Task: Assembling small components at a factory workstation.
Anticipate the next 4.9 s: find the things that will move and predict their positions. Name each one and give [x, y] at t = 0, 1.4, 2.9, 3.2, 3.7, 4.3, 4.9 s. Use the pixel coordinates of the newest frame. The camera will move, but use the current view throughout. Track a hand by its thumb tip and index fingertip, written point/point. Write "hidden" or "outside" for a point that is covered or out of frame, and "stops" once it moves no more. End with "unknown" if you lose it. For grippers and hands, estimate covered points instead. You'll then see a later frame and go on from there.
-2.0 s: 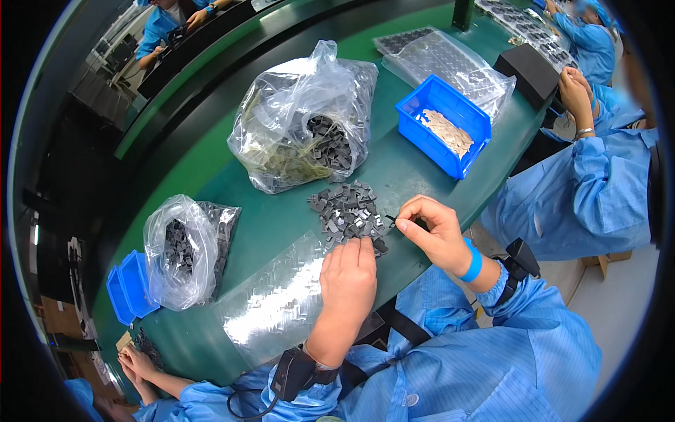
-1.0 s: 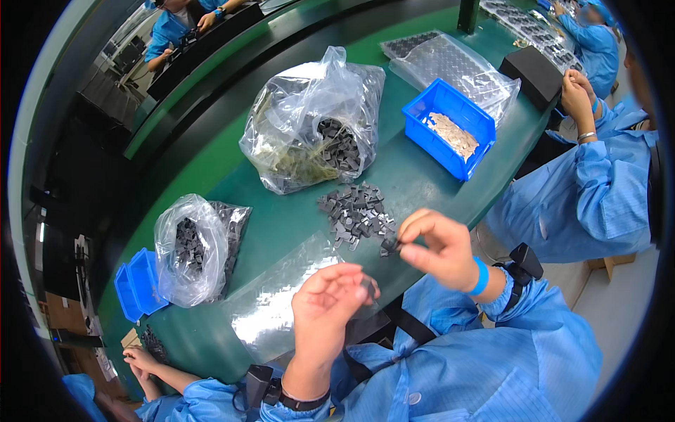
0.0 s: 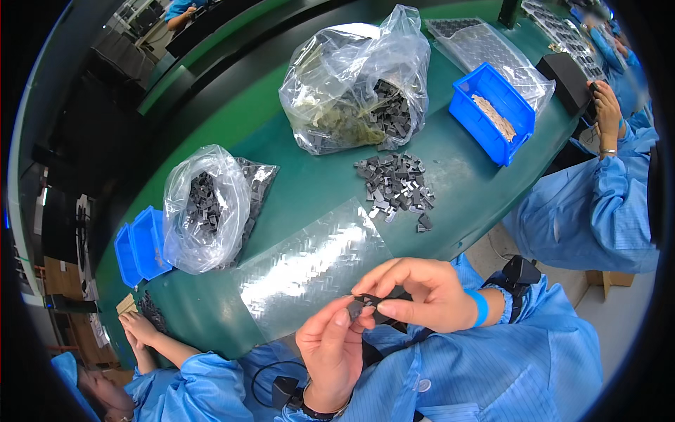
small dark gray plastic part: [356, 309] [358, 309] [361, 305] [362, 305] [361, 308] [360, 312] [367, 319]
left hand: [340, 317]/[347, 296] [362, 317]/[353, 297] [360, 317]/[357, 297] [358, 316]/[354, 296] [358, 318]/[354, 299] [358, 323]/[355, 302] [365, 328]/[360, 307]
right hand: [383, 312]/[375, 299] [372, 307]/[374, 301] [374, 304]/[378, 300] [371, 306]/[376, 300] [368, 309]/[376, 300] [372, 313]/[367, 298] [377, 314]/[352, 299]

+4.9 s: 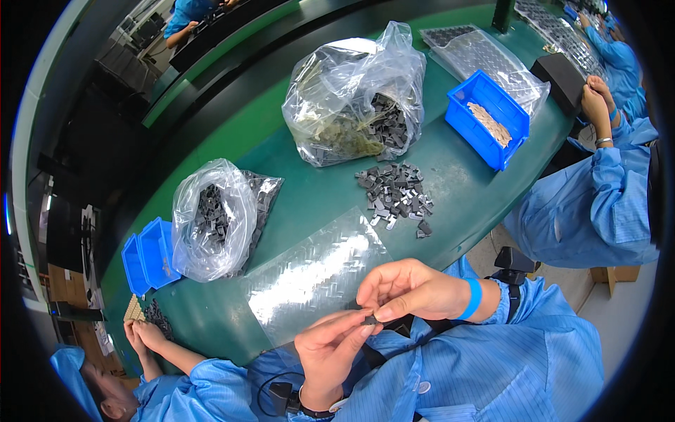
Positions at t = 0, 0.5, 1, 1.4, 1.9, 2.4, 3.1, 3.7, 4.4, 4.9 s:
clear plastic sticker sheet: [321, 280] [321, 280] [321, 280] [321, 280] [321, 280] [321, 280] [317, 295] [315, 309] [310, 318] [311, 319]
small dark gray plastic part: [371, 320] [367, 312] [363, 304] [358, 304] [359, 324] hidden hidden hidden hidden hidden
left hand: [370, 329]/[365, 309] [376, 324]/[370, 301] [350, 316]/[359, 304] [345, 315]/[351, 303] [346, 328]/[339, 318] [206, 259]/[192, 245] [341, 348]/[315, 310] [344, 342]/[340, 340] [354, 355]/[347, 363] [356, 360]/[349, 362]
right hand: [381, 315]/[357, 301] [373, 315]/[354, 298] [367, 310]/[353, 295] [373, 314]/[348, 297] [376, 330]/[356, 312] [388, 326]/[370, 319] [385, 341]/[374, 332] [346, 310]/[335, 296] [343, 310]/[334, 300] [341, 305]/[337, 301]

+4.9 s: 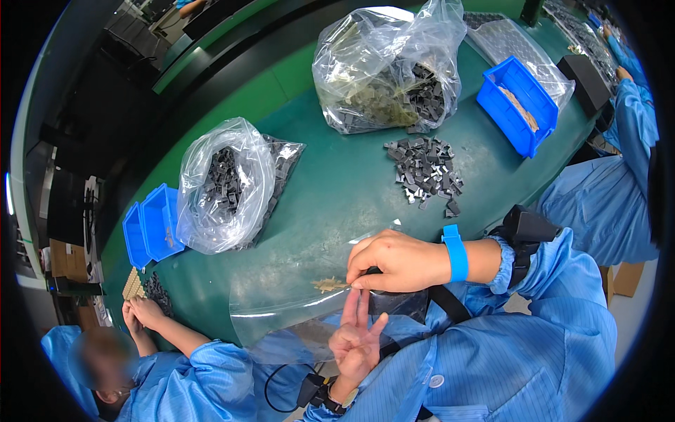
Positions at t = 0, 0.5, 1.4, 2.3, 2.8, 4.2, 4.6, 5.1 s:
clear plastic sticker sheet: [325, 299] [326, 289] [324, 264] stops
small black adhesive strip: hidden hidden [373, 308] [388, 307] hidden [382, 298] [372, 300] [376, 298]
left hand: [369, 345]/[362, 347] [360, 340]/[358, 343] [365, 356]/[390, 339] [394, 321]/[398, 308] [396, 314]/[396, 308] [378, 304]/[375, 293] [367, 308]/[366, 301] [372, 300]/[378, 306]
right hand: [359, 286]/[355, 281] [355, 272]/[353, 267] [399, 300]/[385, 299] [412, 313]/[401, 305] [409, 310]/[414, 304] [395, 306]/[384, 300] [386, 311]/[370, 303] [400, 299]/[388, 295]

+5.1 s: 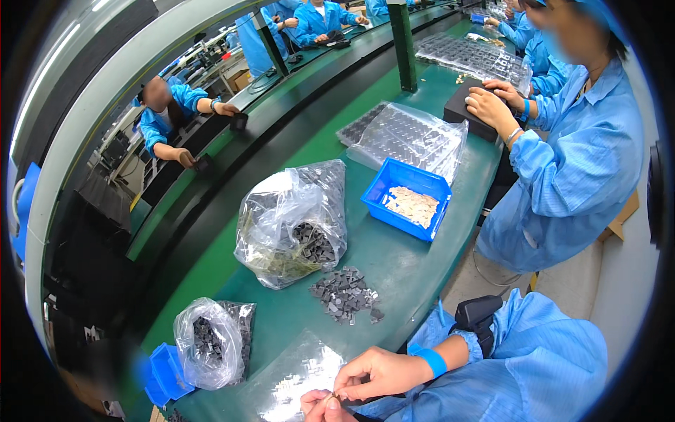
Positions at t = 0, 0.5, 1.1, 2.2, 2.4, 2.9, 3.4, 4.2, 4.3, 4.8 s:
small black adhesive strip: [332, 396] [423, 171] [370, 376] [383, 294] [387, 283] [360, 361] [355, 378] stops
left hand: [332, 397]/[340, 400] [325, 404]/[323, 398] [363, 397]/[370, 390] [382, 322]/[372, 313] [375, 313]/[367, 306] [338, 387]/[336, 371] [356, 392]/[345, 379] [361, 392]/[349, 381] stops
right hand: [346, 393]/[339, 392] [428, 172]/[427, 170] [377, 375]/[372, 374] [395, 290]/[395, 290] [398, 285]/[397, 283] [370, 364]/[364, 355] [365, 380]/[363, 376] [360, 380]/[359, 378] stops

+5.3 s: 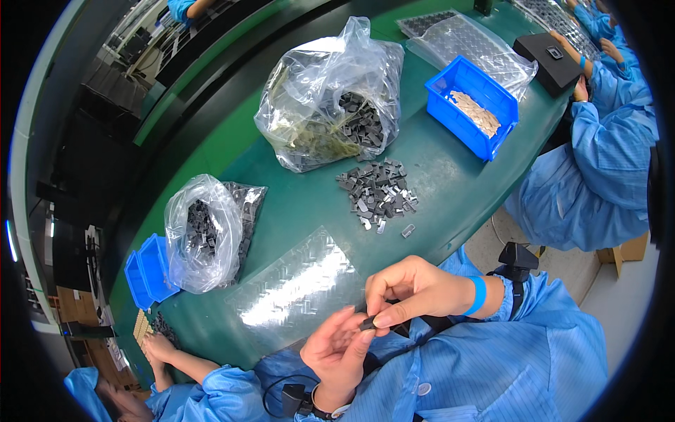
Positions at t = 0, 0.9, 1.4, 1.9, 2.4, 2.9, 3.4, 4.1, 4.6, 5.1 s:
clear plastic sticker sheet: [302, 290] [302, 290] [302, 290] [302, 290] [302, 290] [302, 290] [306, 304] [302, 323] [298, 329] [285, 338]
small dark gray plastic part: [368, 323] [358, 311] [355, 305] [354, 305] [202, 323] hidden hidden hidden hidden hidden
left hand: [366, 333]/[345, 307] [350, 322]/[350, 302] [346, 315]/[354, 302] [336, 309]/[351, 304] [202, 327]/[188, 313] [336, 393]/[336, 371] [320, 350]/[294, 326] [322, 360]/[324, 363] [330, 369]/[326, 375] [305, 389]/[316, 383]
right hand: [379, 323]/[372, 314] [363, 315]/[364, 311] [363, 309]/[366, 309] [363, 307]/[368, 300] [376, 341]/[382, 323] [370, 324]/[363, 318] [376, 348]/[368, 337] [329, 322]/[319, 309] [327, 322]/[321, 313] [344, 315]/[337, 313]

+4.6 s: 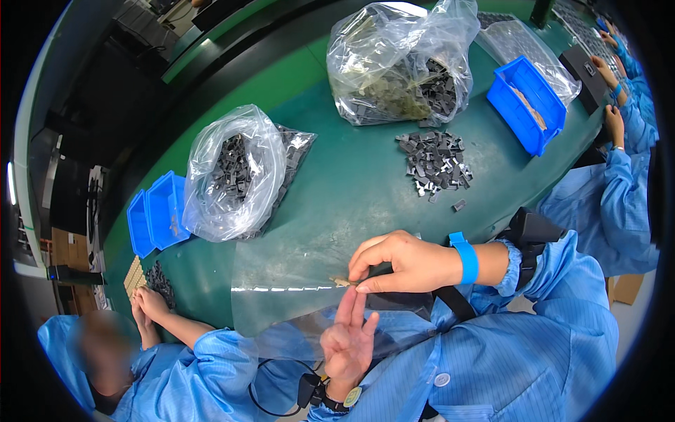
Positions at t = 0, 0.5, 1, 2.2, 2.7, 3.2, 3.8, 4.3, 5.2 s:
clear plastic sticker sheet: [330, 294] [324, 302] [372, 221] [358, 227] stops
small black adhesive strip: hidden [384, 274] [482, 228] hidden hidden hidden [397, 285] [399, 291] [396, 286]
left hand: [353, 345]/[346, 351] [331, 365]/[345, 358] [308, 228]/[315, 203] [404, 336]/[428, 327] [409, 304]/[417, 297] [411, 300]/[413, 290] [394, 294]/[403, 288] [392, 294]/[389, 282] [393, 288]/[399, 285]
right hand: [363, 290]/[355, 280] [404, 279]/[395, 276] [492, 229]/[489, 223] [435, 326]/[420, 326] [429, 303]/[424, 294] [424, 293]/[424, 288] [418, 286]/[406, 279] [416, 290]/[408, 284] [416, 290]/[401, 286]

